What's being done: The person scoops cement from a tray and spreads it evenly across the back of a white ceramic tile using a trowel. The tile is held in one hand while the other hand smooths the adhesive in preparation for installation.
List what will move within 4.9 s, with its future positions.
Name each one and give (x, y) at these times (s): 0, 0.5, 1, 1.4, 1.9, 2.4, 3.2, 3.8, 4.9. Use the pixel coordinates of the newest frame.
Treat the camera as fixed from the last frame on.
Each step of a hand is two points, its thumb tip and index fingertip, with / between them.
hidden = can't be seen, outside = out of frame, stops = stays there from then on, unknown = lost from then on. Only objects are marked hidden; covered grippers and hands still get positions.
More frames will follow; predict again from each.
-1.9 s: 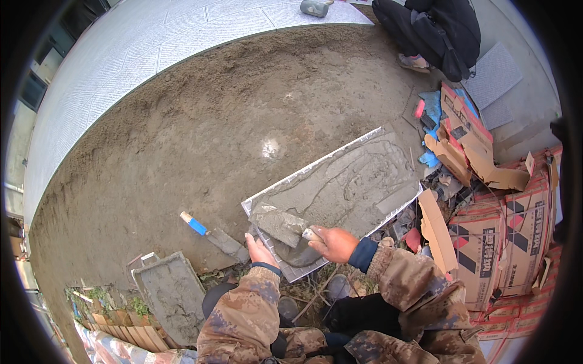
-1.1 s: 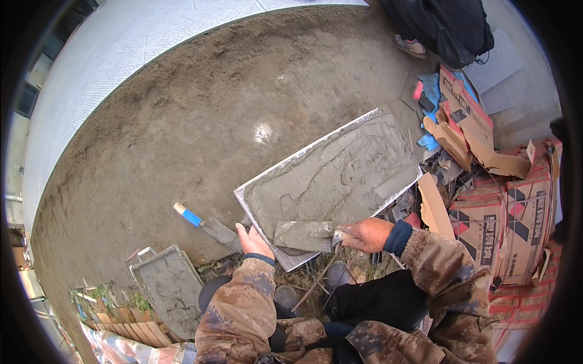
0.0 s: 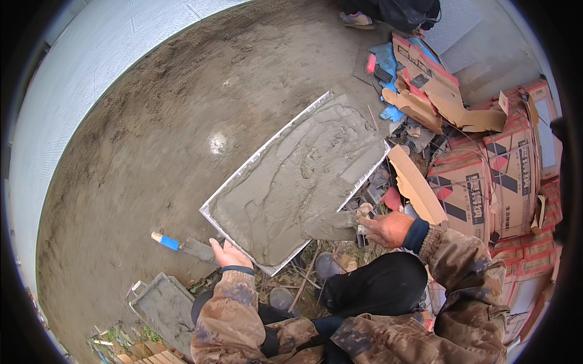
cement-covered trowel with wooden handle: (339, 227) (370, 197) (397, 174) (399, 172) (393, 167) (289, 171) (166, 298) hidden hidden
left hand: (209, 239)/(235, 225) (207, 238)/(231, 226) (206, 237)/(229, 227) (206, 237)/(229, 226) (203, 236)/(217, 233) (249, 249)/(261, 235) (147, 284)/(160, 283) (157, 310)/(164, 318) (173, 284)/(177, 282)
right hand: (369, 238)/(363, 221) (393, 221)/(394, 205) (404, 197)/(410, 187) (407, 194)/(408, 189) (405, 196)/(401, 195) (322, 213)/(320, 189) (287, 251)/(280, 207) (308, 251)/(300, 213) (313, 253)/(306, 217)

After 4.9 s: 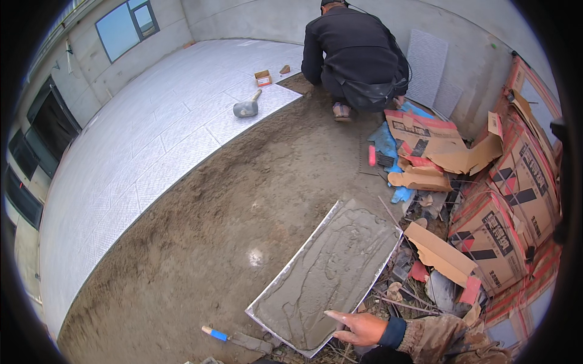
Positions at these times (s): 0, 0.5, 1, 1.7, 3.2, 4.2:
left hand: outside (218, 363)/(222, 362) outside/(217, 361) (272, 352)/(267, 348) (276, 343)/(272, 339) (271, 342)/(272, 340)

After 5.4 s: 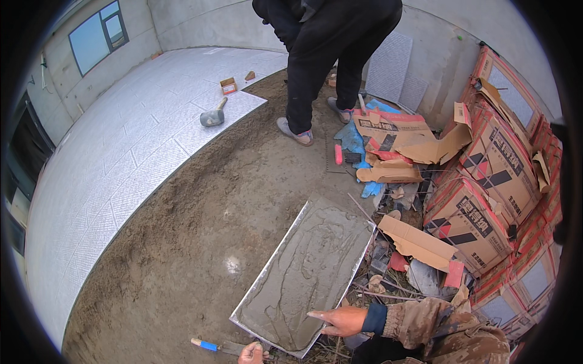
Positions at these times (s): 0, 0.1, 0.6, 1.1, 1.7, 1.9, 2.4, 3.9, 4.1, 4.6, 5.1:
left hand: (258, 346)/(260, 344) (258, 346)/(260, 344) (257, 347)/(258, 345) (257, 346)/(259, 344) (257, 345)/(260, 343) (258, 345)/(260, 343) (259, 345)/(260, 343) (242, 337)/(242, 336) (230, 331)/(229, 329) (229, 328)/(233, 330) (237, 324)/(247, 322)
right hand: (322, 333)/(309, 312) (322, 333)/(309, 312) (321, 334)/(307, 312) (321, 333)/(308, 312) (320, 332)/(307, 311) (321, 333)/(308, 312) (322, 333)/(309, 313) (363, 264)/(360, 260) (381, 247)/(379, 250) (376, 233)/(374, 238) (370, 236)/(365, 236)

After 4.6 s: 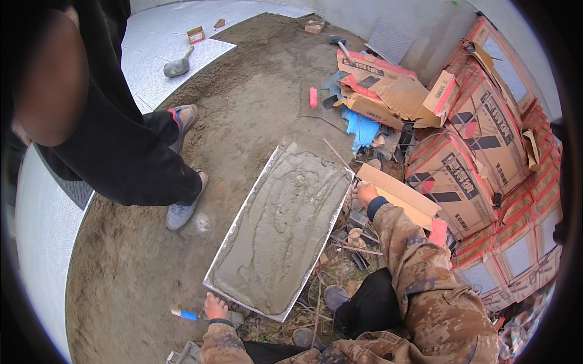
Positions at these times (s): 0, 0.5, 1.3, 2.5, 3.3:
white ceramic tile coated with cement: (281, 230) (279, 230) (283, 238) (295, 267) (273, 244)
left hand: (206, 293)/(212, 293) (213, 288)/(224, 284) (211, 290)/(220, 280) (232, 309)/(247, 302) (231, 315)/(235, 308)
right hand: (355, 183)/(352, 188) (348, 186)/(343, 186) (358, 196)/(350, 194) (386, 173)/(382, 180) (342, 128)/(341, 133)

